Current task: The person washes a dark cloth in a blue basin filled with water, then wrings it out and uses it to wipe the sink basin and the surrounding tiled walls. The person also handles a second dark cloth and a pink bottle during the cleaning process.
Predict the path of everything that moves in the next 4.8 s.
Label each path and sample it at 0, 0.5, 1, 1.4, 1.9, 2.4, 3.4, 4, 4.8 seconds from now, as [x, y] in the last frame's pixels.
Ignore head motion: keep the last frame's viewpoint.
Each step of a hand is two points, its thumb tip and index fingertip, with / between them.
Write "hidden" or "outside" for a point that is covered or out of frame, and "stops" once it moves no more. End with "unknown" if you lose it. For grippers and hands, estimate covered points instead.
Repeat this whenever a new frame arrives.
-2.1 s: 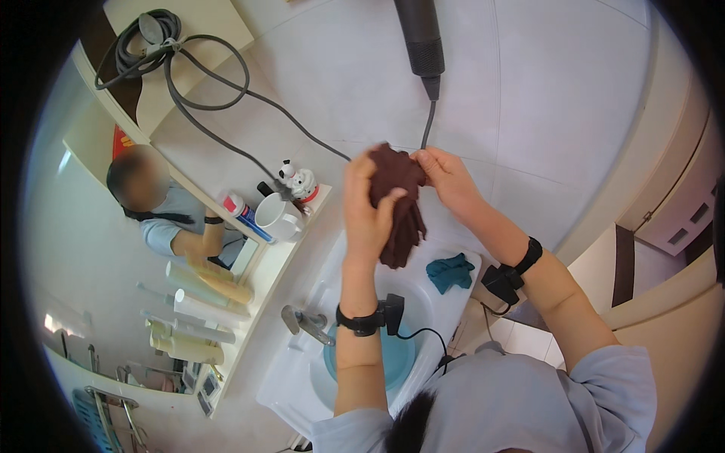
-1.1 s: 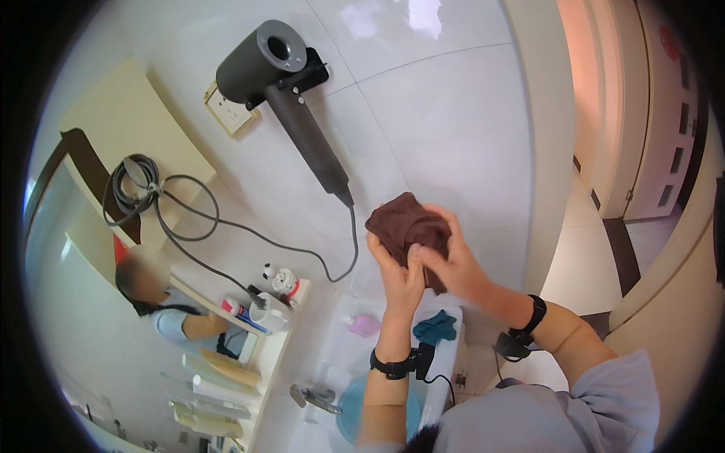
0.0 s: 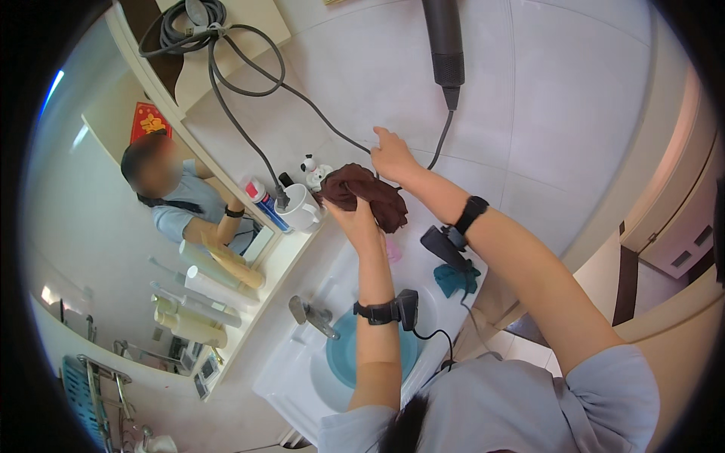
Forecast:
dark brown cloth: [364, 194] [376, 175] [356, 152] [388, 162] [353, 54] [563, 151] hidden [542, 156] [532, 221]
gray hair dryer cord: [365, 149] [354, 141] [384, 153] [341, 131] [363, 147] stops
left hand: [361, 182]/[338, 177] [377, 158]/[362, 153] [339, 130]/[329, 126] [390, 150]/[364, 141] [350, 38]/[338, 28] [549, 161]/[576, 145] unknown
right hand: [374, 150]/[376, 130] [395, 173]/[393, 172] [404, 165]/[399, 163] [415, 159]/[400, 131] [518, 204]/[509, 183] [612, 213]/[610, 198] [637, 200]/[639, 183] [617, 221]/[633, 192] [613, 222]/[630, 194]

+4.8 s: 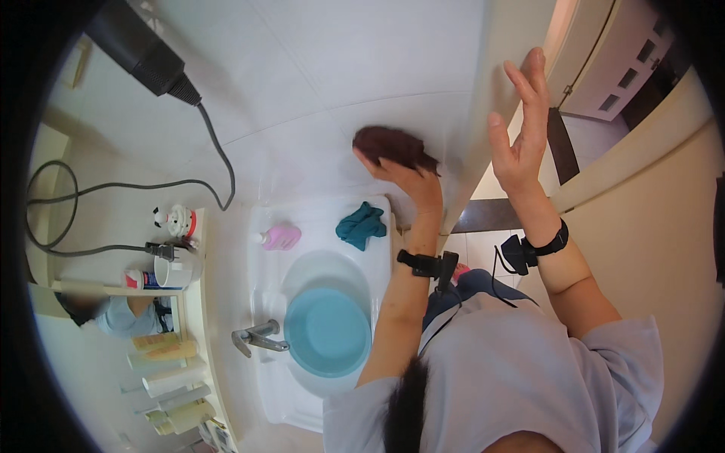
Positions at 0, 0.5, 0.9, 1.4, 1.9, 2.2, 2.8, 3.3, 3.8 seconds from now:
dark brown cloth: [393, 148] [485, 140] [493, 127] [403, 228] [357, 271] [359, 267] [443, 240] [552, 253] [487, 109]
left hand: [400, 155]/[376, 146] [502, 152]/[507, 147] [505, 140]/[520, 133] [409, 250]/[394, 213] [267, 332]/[242, 342] [276, 326]/[250, 333] [443, 255]/[430, 230] [550, 266]/[544, 243] [508, 139]/[496, 110]
right hand: [497, 112]/[509, 68] [542, 122]/[529, 70] [549, 120]/[542, 80] [403, 217]/[395, 200] [350, 257]/[343, 243] [353, 254]/[350, 236] [447, 266]/[450, 232] [574, 315]/[581, 298] [549, 305]/[551, 291]

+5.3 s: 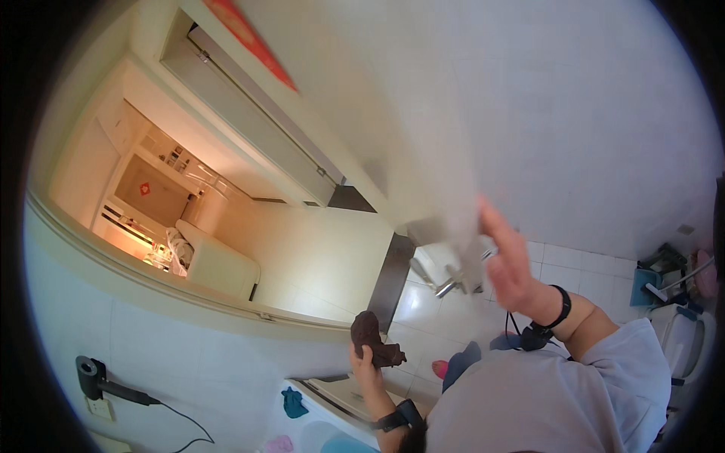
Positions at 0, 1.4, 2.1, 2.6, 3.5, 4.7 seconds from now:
dark brown cloth: [372, 339] [322, 356] [316, 350] [330, 333] [412, 257] [356, 30]
cream bathroom door: [391, 113] [222, 235] [225, 246] [238, 246] [233, 190] [233, 190]
left hand: [364, 344]/[359, 332] [322, 370]/[311, 349] [314, 361]/[307, 346] [325, 346]/[321, 328] [410, 269]/[399, 252] [376, 10]/[344, 7]
right hand: [490, 258]/[474, 197] [348, 325]/[330, 297] [333, 327]/[314, 302] [345, 327]/[333, 319] [425, 256]/[409, 239] [539, 94]/[527, 70]

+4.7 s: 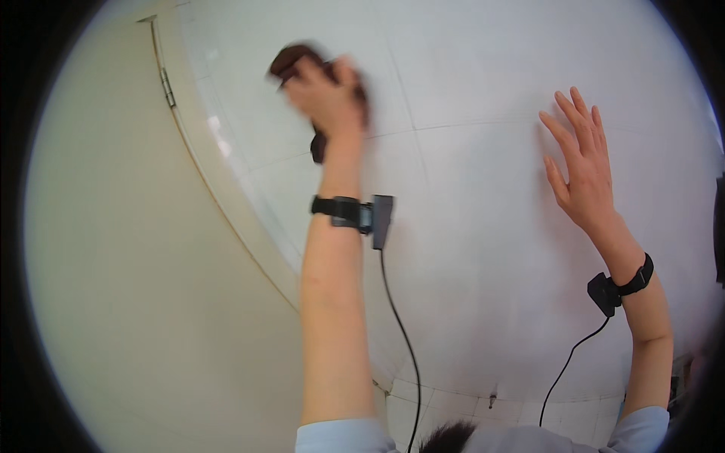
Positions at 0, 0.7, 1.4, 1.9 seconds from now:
dark brown cloth: [317, 91] [270, 150] [367, 241] [474, 176]
left hand: [345, 63]/[307, 58] [272, 129]/[258, 135] [384, 239]/[357, 229] [505, 194]/[490, 178]
right hand: [562, 155]/[548, 119] [567, 147]/[550, 99] [576, 132]/[561, 89] [531, 116]/[501, 65]

